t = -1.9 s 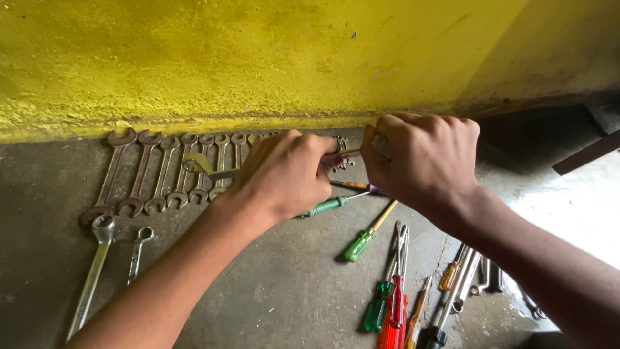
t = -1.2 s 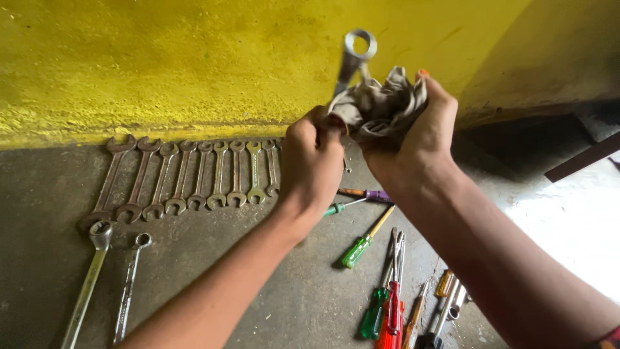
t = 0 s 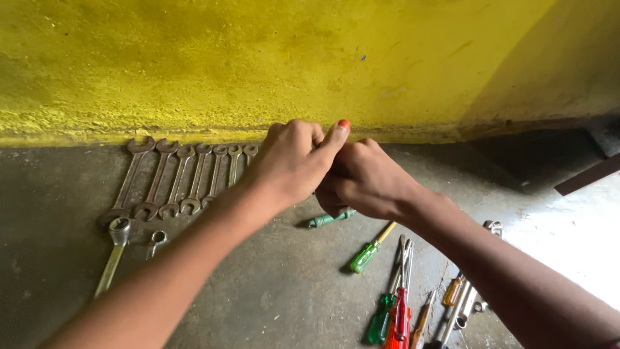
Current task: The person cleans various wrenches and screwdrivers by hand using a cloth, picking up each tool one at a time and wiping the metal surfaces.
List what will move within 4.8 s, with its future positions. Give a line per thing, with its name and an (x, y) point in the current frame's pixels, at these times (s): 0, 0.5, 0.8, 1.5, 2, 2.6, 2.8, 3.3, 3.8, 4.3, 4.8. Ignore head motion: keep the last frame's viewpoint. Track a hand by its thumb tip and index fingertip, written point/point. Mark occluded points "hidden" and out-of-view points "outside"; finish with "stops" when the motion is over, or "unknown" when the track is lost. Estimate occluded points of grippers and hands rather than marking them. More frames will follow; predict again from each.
silver offset ring spanner: (329, 170) (325, 164) (327, 163) (327, 151) (333, 143) (356, 132) (347, 147) (350, 148) (394, 134) (398, 135) (392, 157)
dirty grey cloth: (334, 179) (359, 188) (390, 184) (393, 131) (423, 131) (443, 115) (445, 139) (449, 136) (463, 95) (483, 99) (463, 131)
left hand: (341, 130)/(322, 162) (302, 126)/(304, 110) (273, 123)/(269, 103) (290, 170)/(281, 175) (267, 156)/(270, 162) (301, 157)/(300, 168) (285, 168)/(288, 176) (290, 160)/(288, 176) (354, 193)/(353, 207) (356, 181)/(338, 207) (338, 197)/(330, 215)
right hand: (336, 175)/(330, 184) (347, 180)/(349, 187) (377, 187)/(383, 188) (393, 138)/(397, 121) (417, 130)/(406, 123) (443, 77)/(433, 99) (426, 119)/(426, 141) (439, 114)/(429, 119) (472, 56)/(462, 69) (504, 63)/(498, 59) (443, 99)/(448, 117)

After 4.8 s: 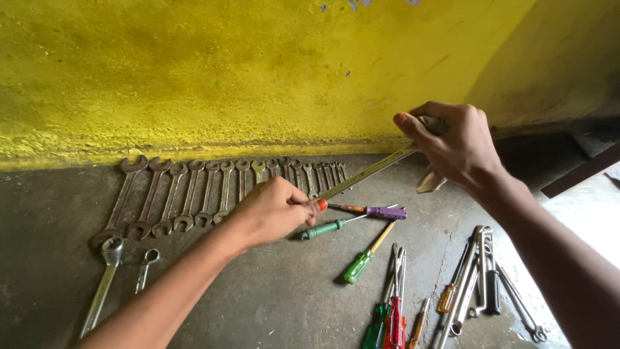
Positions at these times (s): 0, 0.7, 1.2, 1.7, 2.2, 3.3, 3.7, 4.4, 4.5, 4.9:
silver offset ring spanner: (366, 174) (363, 183) (369, 167) (356, 178) (367, 152) (367, 165) (371, 200) (280, 217) (275, 225) (289, 231)
dirty grey cloth: (433, 145) (423, 122) (432, 120) (442, 123) (441, 124) (324, 185) (382, 166) (384, 183) (381, 190) (312, 237)
left hand: (316, 214)/(309, 232) (333, 244)/(295, 256) (331, 214)/(319, 239) (308, 232)/(275, 250) (310, 204)/(289, 230) (347, 247)/(340, 232) (353, 260)/(341, 254) (301, 140)/(282, 195) (299, 154)/(278, 211) (291, 165)/(286, 219)
right hand: (411, 116)/(419, 132) (405, 105)/(418, 132) (464, 58)/(472, 92) (434, 91)/(444, 126) (466, 55)/(466, 81) (343, 161)/(337, 171) (398, 139)/(406, 163) (408, 157)/(370, 162) (409, 158)/(370, 161) (312, 210)/(301, 205)

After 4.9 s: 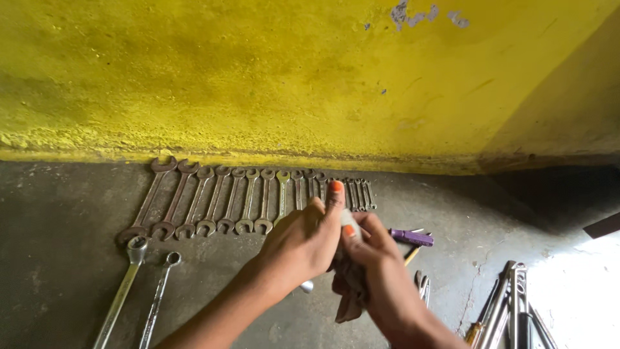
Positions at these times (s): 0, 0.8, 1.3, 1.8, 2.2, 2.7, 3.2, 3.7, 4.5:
silver offset ring spanner: (325, 252) (316, 250) (311, 251) (327, 247) (336, 248) (334, 246) (335, 257) (303, 262) (299, 253)
dirty grey cloth: (349, 262) (332, 241) (328, 246) hidden hidden hidden hidden (369, 270) (373, 263)
left hand: (334, 184)/(321, 238) (314, 182)/(348, 192) (305, 176)/(350, 184) (332, 185)/(369, 193) (325, 199)/(370, 196) (321, 194)/(320, 170) (331, 207)/(323, 181) (304, 214)/(324, 224) (316, 222)/(299, 259)
right hand: (351, 233)/(339, 225) (318, 249)/(325, 225) (323, 233)/(320, 223) (346, 217)/(353, 221) (349, 223)/(353, 227) (343, 210)/(353, 202) (340, 226)/(347, 229) (377, 223)/(349, 254) (394, 250)/(381, 240)

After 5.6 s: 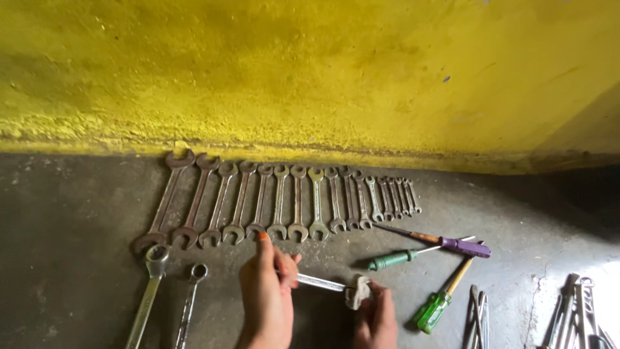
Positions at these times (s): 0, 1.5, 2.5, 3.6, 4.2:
silver offset ring spanner: (325, 284) (328, 295) stops
dirty grey cloth: (359, 293) (316, 293) (315, 290) (386, 300) (434, 318)
left hand: (261, 241)/(278, 276) (265, 254)/(272, 281) stops
right hand: (363, 299)/(366, 281) (304, 302)/(307, 284) (327, 318)/(318, 287) (389, 306)/(391, 299) (442, 300)/(430, 291)

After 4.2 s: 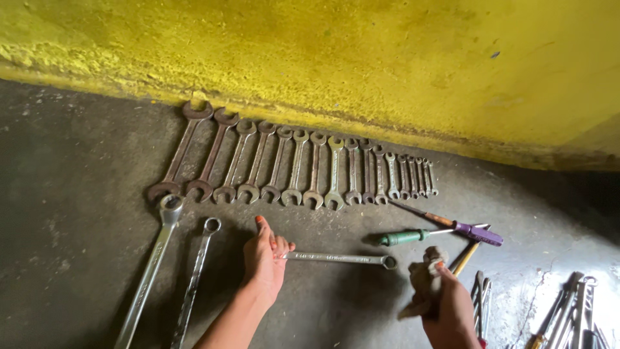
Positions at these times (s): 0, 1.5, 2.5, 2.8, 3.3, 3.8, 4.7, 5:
silver offset ring spanner: (327, 258) (325, 269) (451, 249) (549, 181) outside (468, 244) (418, 246) (431, 248)
dirty grey cloth: (424, 284) (421, 300) (565, 174) outside outside (589, 214) (513, 212) (553, 189)
left hand: (260, 216)/(268, 245) (282, 205)/(296, 233) (409, 288)/(399, 303) (494, 224)/(455, 245) outside/(553, 240) (438, 267)/(396, 273) (382, 263)/(345, 276) (403, 266)/(370, 285)
right hand: (434, 267)/(423, 258) (434, 278)/(421, 258) (584, 163)/(560, 167) outside outside (573, 192)/(573, 233) (518, 187)/(526, 228) (544, 170)/(534, 206)

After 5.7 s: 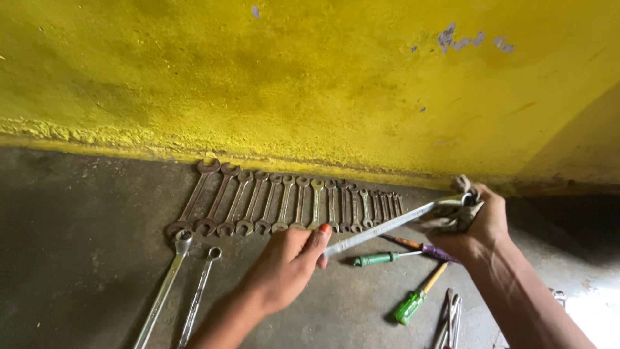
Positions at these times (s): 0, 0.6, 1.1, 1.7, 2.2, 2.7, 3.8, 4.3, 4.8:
silver offset ring spanner: (380, 230) (357, 230) (360, 239) (375, 206) (333, 235) (306, 274) (305, 214) (314, 200) (301, 223)
dirty grey cloth: (455, 208) (403, 203) (351, 223) (368, 252) (376, 248) (379, 220) (371, 212) (394, 202) (366, 204)
left hand: (325, 228)/(315, 269) (313, 212)/(315, 258) (332, 220)/(336, 266) (347, 190)/(348, 168) (331, 231)/(346, 251) (337, 265)/(341, 282) (323, 232)/(335, 238) (341, 196)/(343, 213) (330, 232)/(328, 247)
right hand: (467, 190)/(457, 190) (428, 187)/(404, 192) (360, 215)/(365, 232) (384, 213)/(367, 242) (407, 210)/(382, 220) (363, 194)/(365, 218) (357, 213)/(391, 211) (401, 131)/(383, 160) (365, 194)/(375, 215)

